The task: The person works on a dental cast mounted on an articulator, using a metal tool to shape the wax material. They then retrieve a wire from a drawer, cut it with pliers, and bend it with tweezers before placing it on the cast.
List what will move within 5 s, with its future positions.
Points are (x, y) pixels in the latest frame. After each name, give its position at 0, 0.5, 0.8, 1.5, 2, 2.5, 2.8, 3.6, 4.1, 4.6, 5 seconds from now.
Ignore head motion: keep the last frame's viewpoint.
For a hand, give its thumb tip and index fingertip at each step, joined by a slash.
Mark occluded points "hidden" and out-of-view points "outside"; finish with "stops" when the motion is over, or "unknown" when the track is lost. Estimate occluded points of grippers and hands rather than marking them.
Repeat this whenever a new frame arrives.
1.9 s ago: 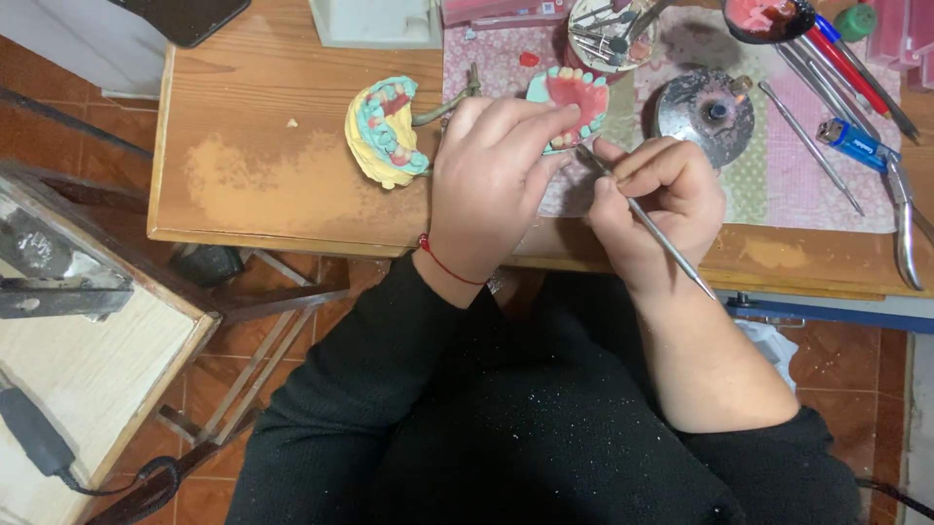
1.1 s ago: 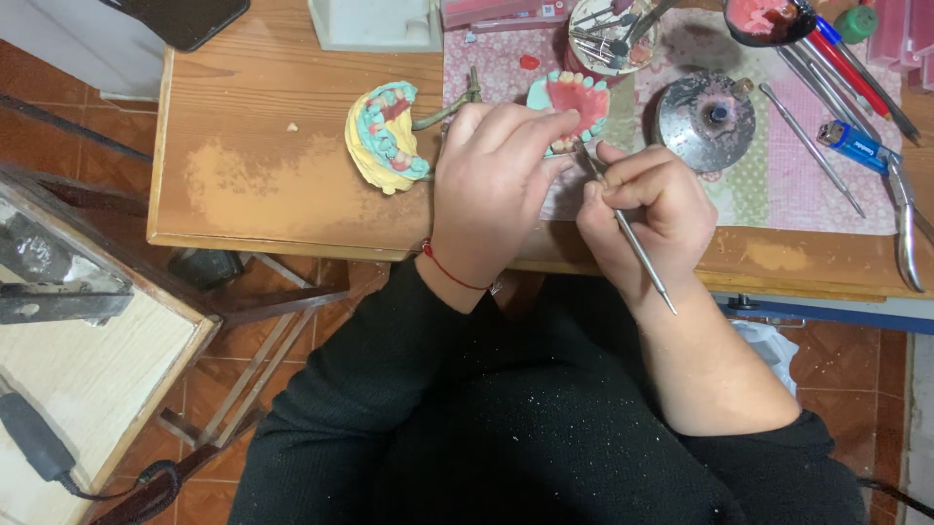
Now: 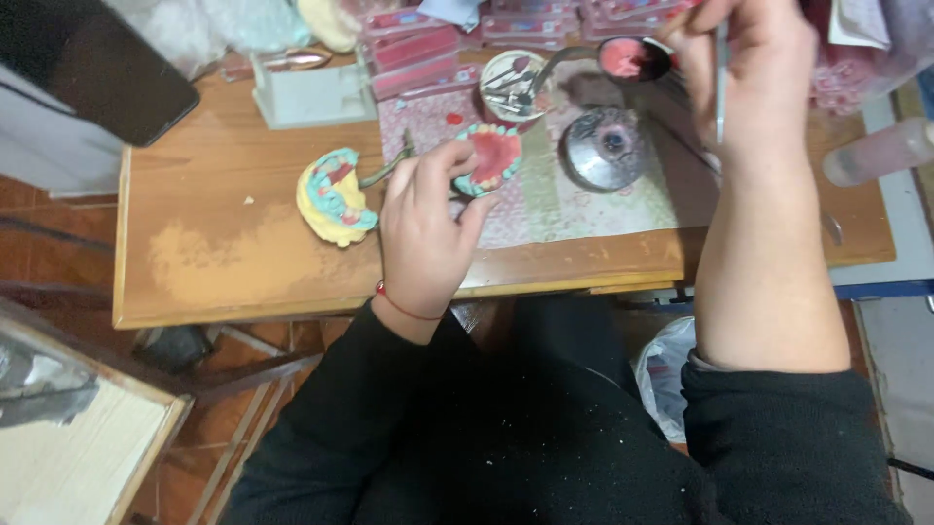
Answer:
metal wax carving tool: (721, 73) (842, 79) (698, 181) (561, 245) (541, 250) (538, 248) (539, 246) (532, 246) (540, 233) (529, 191) (497, 173)
left hand: (493, 199)/(465, 148) (490, 199)/(472, 156) (487, 201)/(481, 165) (483, 200)/(472, 164) (478, 203)/(471, 169) (475, 202)/(472, 172) (466, 200)/(473, 172) (473, 202)/(471, 175) (471, 199)/(467, 175) (471, 203)/(444, 179) (468, 206)/(440, 190)
right hand: (683, 35)/(699, 41) (763, 59)/(753, 36) (676, 153)/(666, 145) (523, 218)/(553, 222) (503, 213)/(529, 221) (495, 216)/(515, 219) (497, 213)/(520, 222) (491, 209)/(518, 223) (499, 201)/(528, 211) (486, 165)/(495, 157) (466, 168)/(480, 163)

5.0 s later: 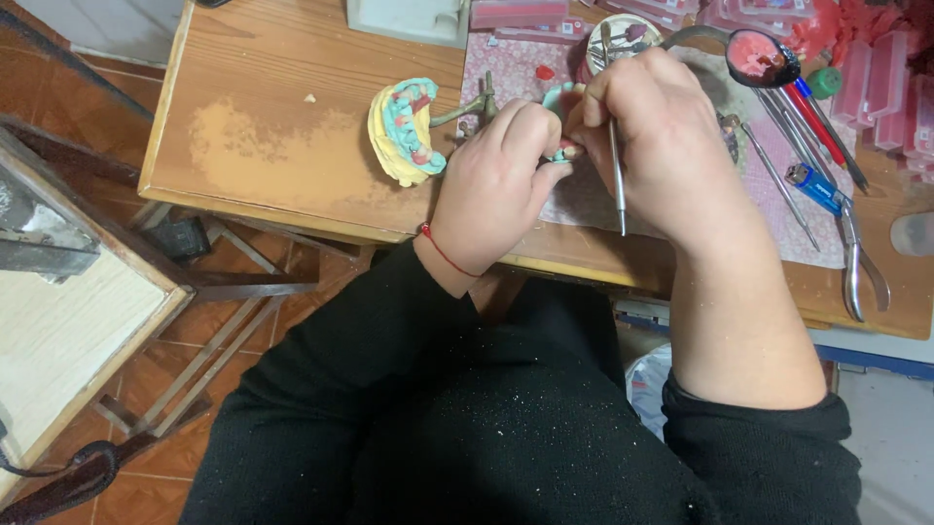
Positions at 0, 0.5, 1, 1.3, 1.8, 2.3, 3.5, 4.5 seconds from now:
metal wax carving tool: (614, 139) (872, 89) (890, 98) (888, 158) (808, 204) (778, 201) stops
articulator with dental casts: (487, 120) (490, 124) (498, 122) (502, 126) (504, 115) (494, 139) stops
wooden drawer of hand tools: hidden hidden hidden hidden hidden hidden (814, 418) (715, 472)
wooden drawer of pens and wires: hidden hidden hidden hidden hidden (487, 297) (452, 292) (421, 386)
left hand: (567, 167)/(548, 141) (568, 168)/(551, 143) (580, 174)/(563, 145) (587, 182)/(572, 148) (588, 170)/(575, 122) (454, 235)/(464, 202) (473, 338)/(463, 296) (405, 517)/(407, 454)
right hand: (578, 125)/(603, 123) (813, 66)/(842, 59) (851, 50)/(910, 59) (914, 145)/outside (802, 204)/(801, 203) (542, 292)/(615, 191) (722, 400)/(742, 389) (714, 388)/(732, 392)

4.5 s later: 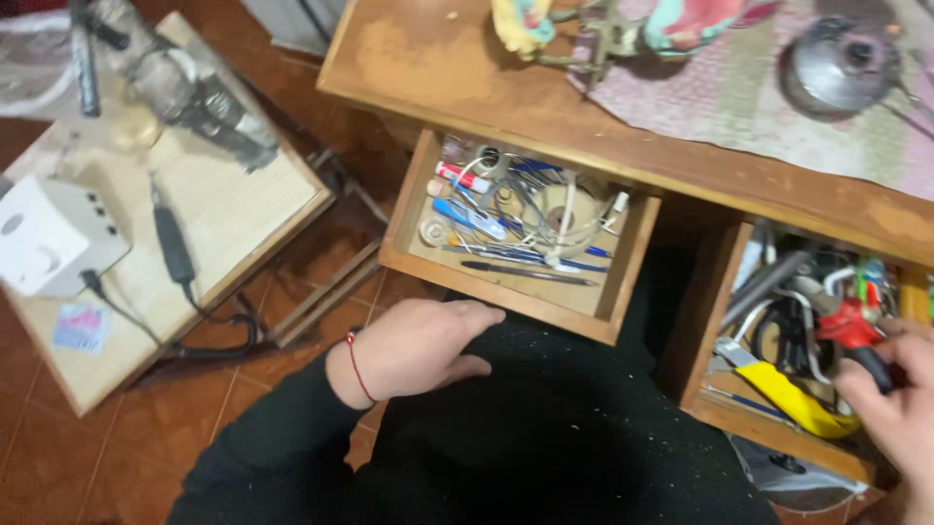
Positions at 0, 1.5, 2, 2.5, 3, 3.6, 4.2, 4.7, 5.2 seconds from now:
red-handled cutting pliers: (849, 327) (813, 326) (812, 326) (812, 331) (840, 326) (702, 164) (730, 167) (718, 197) (689, 222)
coil of thin steel wire: hidden hidden hidden hidden (532, 204) (616, 217) (628, 222) (623, 235) (613, 222)
left hand: (486, 360)/(495, 310) (492, 258)/(486, 255) (482, 271)/(478, 264) (498, 238)/(491, 236) (495, 196)/(493, 201) (553, 190)/(560, 198) (547, 195)/(574, 201) (585, 204)/(606, 203) (600, 207)/(608, 202)
right hand: (844, 369)/(869, 376) (813, 365)/(842, 371) (811, 365)/(840, 364) (811, 368)/(839, 371) (809, 355)/(834, 345) (671, 218)/(668, 195) (693, 216)/(686, 198) (678, 245)/(684, 226) (661, 259)/(670, 234)

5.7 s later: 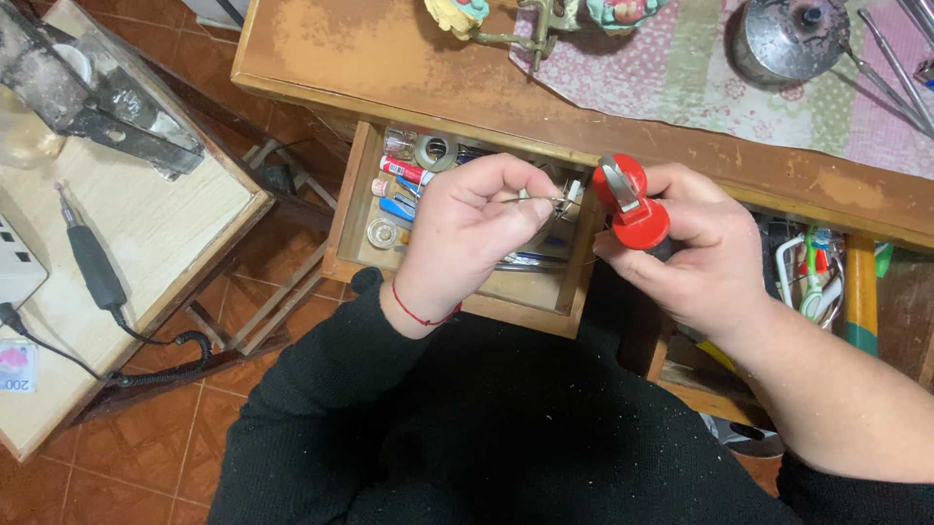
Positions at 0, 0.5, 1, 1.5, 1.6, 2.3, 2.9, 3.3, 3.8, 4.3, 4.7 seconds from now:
red-handled cutting pliers: (633, 211) (626, 216) (621, 215) (645, 192) (648, 186) (603, 199) (553, 229) stops
coil of thin steel wire: (555, 219) (552, 220) (549, 219) (555, 222) (556, 218) (499, 201) (493, 208) (492, 215) stops
left hand: (542, 208)/(549, 197) (542, 206)/(547, 196) (538, 207)/(549, 189) (529, 197)/(545, 183) (525, 192)/(542, 171) (444, 188)/(467, 178) (474, 222)/(506, 181) (493, 229)/(523, 196) stops
right hand: (605, 251)/(614, 223) (597, 254)/(608, 228) (594, 255)/(604, 229) (608, 243)/(617, 226) (611, 237)/(620, 221) (593, 253)/(603, 229) (597, 283)/(550, 246) (588, 279)/(554, 258) stops

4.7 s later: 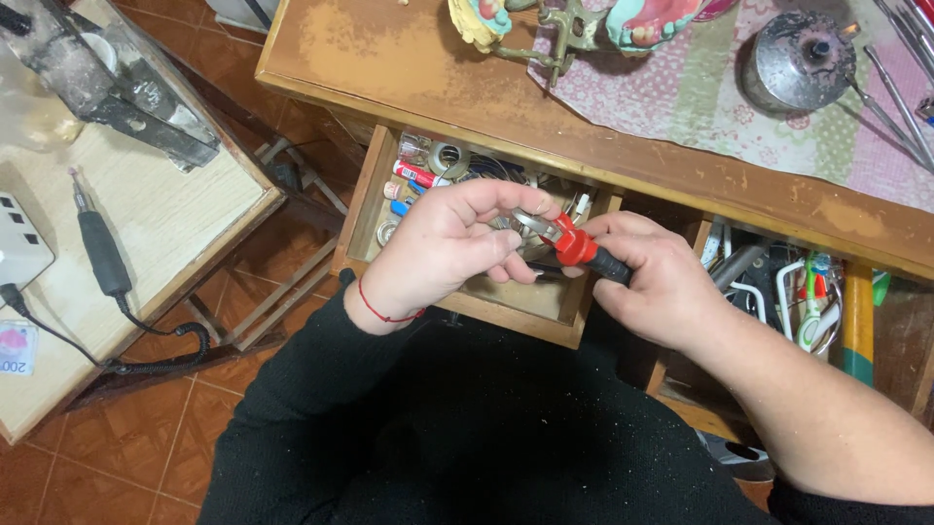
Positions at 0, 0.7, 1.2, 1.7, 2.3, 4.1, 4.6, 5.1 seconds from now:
red-handled cutting pliers: (572, 242) (571, 261) (567, 269) (703, 238) (799, 329) hidden hidden hidden
short piece of steel wire: hidden hidden (548, 274) hidden hidden (560, 174) (654, 120) (651, 135)
silver metal pliers: hidden hidden outside outside outside outside (694, 112) (710, 108)
left hand: (513, 233)/(543, 202) (531, 253)/(535, 250) (531, 267)/(529, 269) (481, 261)/(474, 263) (502, 287)/(497, 281) (547, 170)/(541, 172) (643, 119)/(656, 103) (626, 131)/(638, 116)
right hand: (603, 286)/(573, 267) (601, 274)/(589, 212) (592, 277)/(599, 246) (719, 287)/(726, 219) (772, 386)/(841, 336) outside (646, 161)/(646, 142) (655, 150)/(659, 145)

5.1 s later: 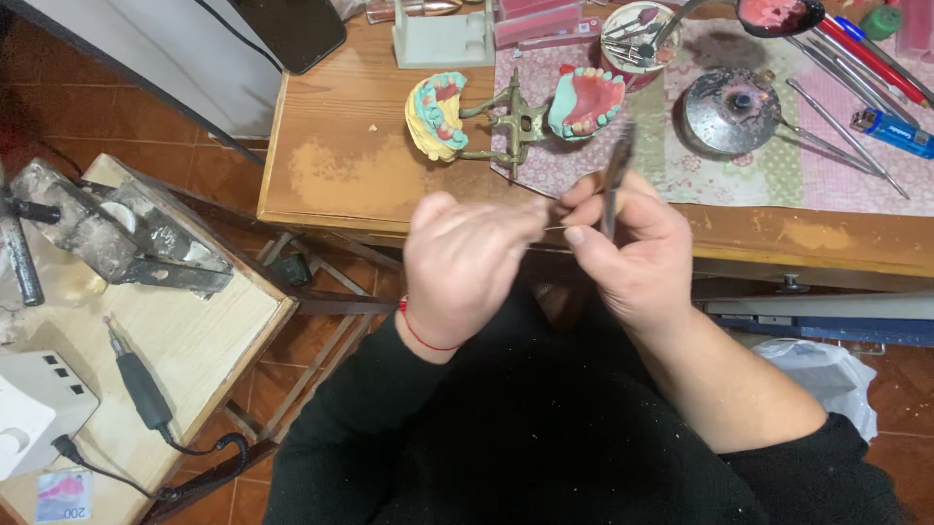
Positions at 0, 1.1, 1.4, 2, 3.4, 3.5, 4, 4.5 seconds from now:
short piece of steel wire: (558, 226) (541, 257) (545, 261) (550, 268) (554, 276) (553, 277) (557, 291) (542, 266)
silver metal pliers: (616, 178) (562, 267) (564, 271) (569, 277) (571, 280) (570, 281) (576, 297) (594, 251)
left hand: (531, 231)/(534, 222) (537, 268)/(520, 263) (541, 272)/(522, 265) (545, 278)/(528, 269) (550, 283)/(536, 276) (554, 284)/(539, 277) (547, 301)/(534, 292) (543, 285)/(524, 271)
right hand: (569, 232)/(572, 227) (555, 274)/(536, 269) (560, 273)/(548, 267) (556, 272)/(546, 275) (555, 271)/(552, 272) (553, 270)/(552, 273) (561, 302)/(564, 312) (563, 287)/(548, 273)

